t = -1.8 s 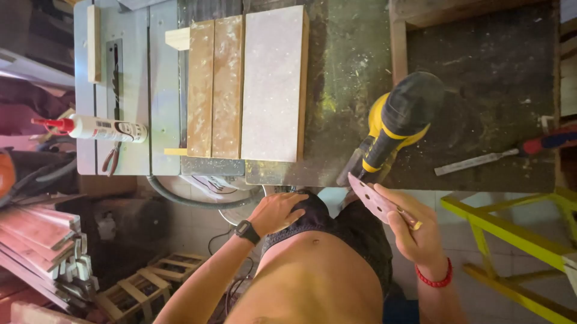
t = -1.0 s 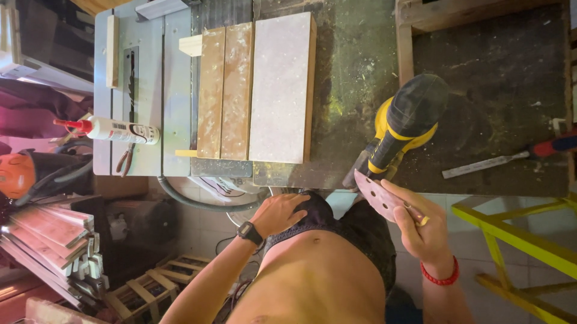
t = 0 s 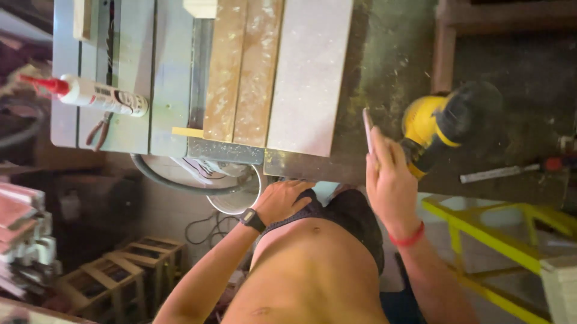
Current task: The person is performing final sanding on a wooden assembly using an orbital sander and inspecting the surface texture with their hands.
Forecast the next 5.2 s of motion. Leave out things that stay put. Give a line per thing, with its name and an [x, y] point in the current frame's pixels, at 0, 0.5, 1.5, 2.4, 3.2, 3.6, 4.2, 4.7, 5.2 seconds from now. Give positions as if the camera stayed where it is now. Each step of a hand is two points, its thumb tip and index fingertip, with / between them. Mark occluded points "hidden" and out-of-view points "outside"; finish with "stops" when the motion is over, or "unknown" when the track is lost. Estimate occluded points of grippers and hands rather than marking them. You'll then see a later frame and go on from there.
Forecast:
wooden assembly with tiled top: [275, 72] [275, 72] [252, 89] [258, 86] [256, 90] stops
folded sanding disc: [369, 131] [363, 124] [354, 115] stops
left hand: [308, 200]/[311, 187] [267, 178]/[272, 165] [203, 145]/[212, 138] [213, 155]/[211, 148] [212, 156]/[209, 149] [213, 156]/[210, 150] [213, 156]/[210, 149] [214, 156]/[211, 149] [212, 157]/[205, 148]
right hand: [373, 153]/[375, 130] [346, 92]/[378, 63] [337, 57]/[352, 58] [346, 78]/[348, 68] [346, 77]/[351, 69] [345, 77]/[350, 70] [342, 78]/[347, 71] stops

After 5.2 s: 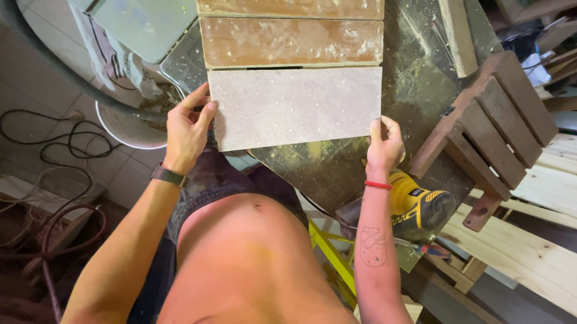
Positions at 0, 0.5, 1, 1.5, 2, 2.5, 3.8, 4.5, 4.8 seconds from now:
wooden assembly with tiled top: [294, 65] [295, 64] [296, 64] [299, 47] [303, 23] [305, 24] [306, 35] [305, 74] [300, 77]
left hand: [213, 104]/[207, 85] [227, 134]/[198, 94] [243, 155]/[215, 109] [238, 153]/[201, 100] [227, 121]/[199, 74] [222, 119]/[215, 85] [224, 122]/[220, 107] [239, 158]/[234, 136] [234, 158]/[231, 136]
right hand: [376, 122]/[381, 118] [377, 122]/[381, 119] [378, 124]/[379, 122] [393, 126]/[408, 111] [416, 102]/[455, 83] [404, 111]/[462, 87] [425, 118]/[436, 109] [399, 131]/[399, 130] [385, 128]/[389, 128]

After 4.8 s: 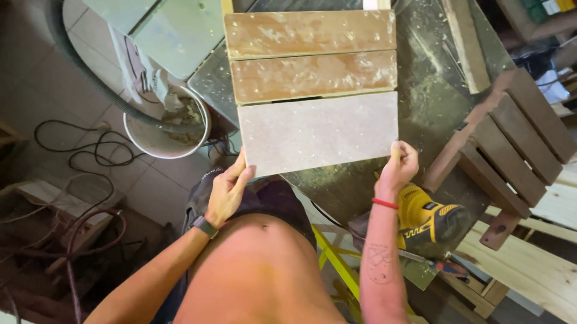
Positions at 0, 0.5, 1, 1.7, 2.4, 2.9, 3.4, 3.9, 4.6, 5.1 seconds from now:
left hand: [251, 167]/[249, 148] [247, 172]/[243, 146] [234, 159]/[241, 151] [235, 155]/[241, 147] [229, 139]/[236, 133] [222, 146]/[229, 140] [257, 130]/[239, 113] [200, 122]/[202, 117] [207, 130]/[211, 122] [211, 129]/[215, 123]
right hand: [397, 143]/[400, 143] [241, 157]/[264, 116] [305, 125]/[346, 101] [340, 131]/[375, 108] [308, 131]/[338, 103] [360, 115]/[397, 98] [369, 113]/[396, 96] [366, 106]/[402, 98] [218, 173]/[230, 126] [314, 136]/[333, 101]

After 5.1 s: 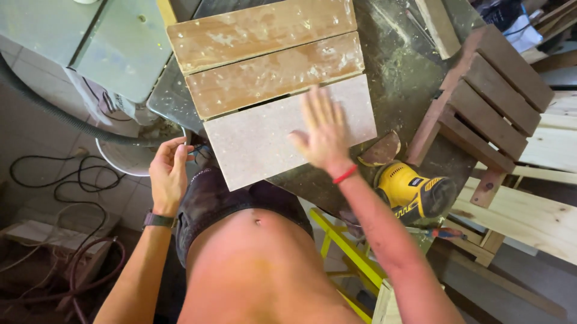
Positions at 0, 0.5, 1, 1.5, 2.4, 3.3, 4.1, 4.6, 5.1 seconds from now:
left hand: [183, 146]/[186, 138] [175, 149]/[178, 141] [169, 150]/[173, 142] [195, 141]/[206, 129] [351, 175]/[354, 140] [281, 174]/[279, 131] [260, 168]/[222, 128] [250, 172]/[217, 132] [241, 172]/[210, 138]
right hand: [290, 132]/[301, 93] [331, 94]/[372, 71] [283, 102]/[314, 64] [277, 143]/[286, 107] [389, 224]/[383, 150] [312, 119]/[343, 91] [337, 110]/[372, 92] stops

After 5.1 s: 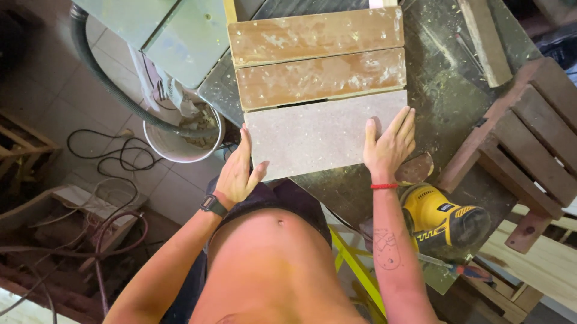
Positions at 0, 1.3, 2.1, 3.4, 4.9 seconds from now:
wooden assembly with tiled top: [322, 95] [322, 95] [322, 95] [336, 75] [332, 95]
left hand: [266, 166]/[244, 129] [251, 171]/[245, 127] [245, 160]/[250, 150] [238, 116]/[257, 147] [285, 153]/[287, 164]
right hand: [370, 122]/[408, 108] [367, 134]/[397, 121] [294, 193]/[297, 175] [521, 128]/[460, 112] [438, 149]/[438, 146]

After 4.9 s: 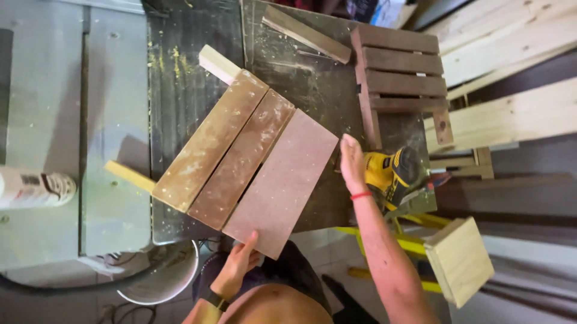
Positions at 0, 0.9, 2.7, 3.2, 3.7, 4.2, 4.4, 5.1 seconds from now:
wooden assembly with tiled top: [251, 162] [244, 158] [244, 162] [247, 162] [244, 163] [243, 164] [243, 167] [248, 175]
left hand: [255, 233]/[262, 234] [253, 237]/[245, 237] [241, 251]/[247, 234] [238, 252]/[249, 230] [250, 243]/[245, 253] [246, 260]/[253, 245] [249, 253]/[247, 251] [250, 244]/[259, 266]

